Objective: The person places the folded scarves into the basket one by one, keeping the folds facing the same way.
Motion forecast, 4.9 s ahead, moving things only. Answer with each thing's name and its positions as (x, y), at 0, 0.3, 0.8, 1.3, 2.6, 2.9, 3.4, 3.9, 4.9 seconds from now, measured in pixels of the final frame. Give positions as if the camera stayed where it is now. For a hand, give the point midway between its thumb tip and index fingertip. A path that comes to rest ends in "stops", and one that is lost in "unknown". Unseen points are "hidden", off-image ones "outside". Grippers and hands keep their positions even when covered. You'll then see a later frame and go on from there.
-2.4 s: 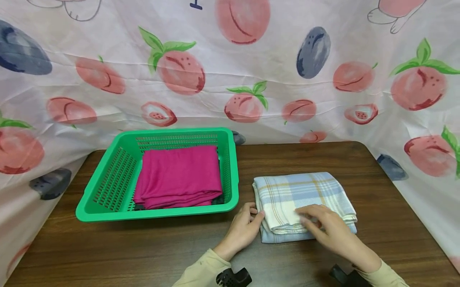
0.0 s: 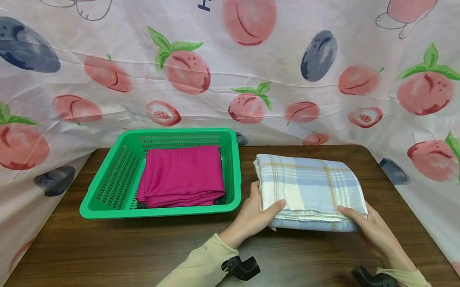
folded blue and white plaid scarf: (310, 191) (294, 178) (242, 161) (197, 157) (176, 165) stops
left hand: (267, 190) (247, 177) (197, 163) (155, 158) (142, 154) (149, 161) (159, 171) (162, 170) (152, 171)
right hand: (333, 197) (321, 182) (271, 166) (227, 160) (200, 155) (194, 160) (196, 172) (195, 171) (202, 167)

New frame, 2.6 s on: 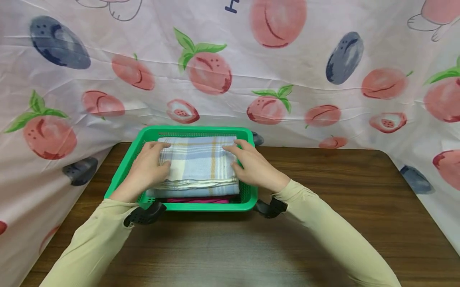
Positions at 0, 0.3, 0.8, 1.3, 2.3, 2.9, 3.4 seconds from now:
left hand: (162, 153) (168, 160) (177, 169) (179, 169) (171, 170) (170, 176) (170, 170)
right hand: (219, 155) (213, 161) (213, 172) (212, 171) (220, 168) (221, 176) (220, 174)

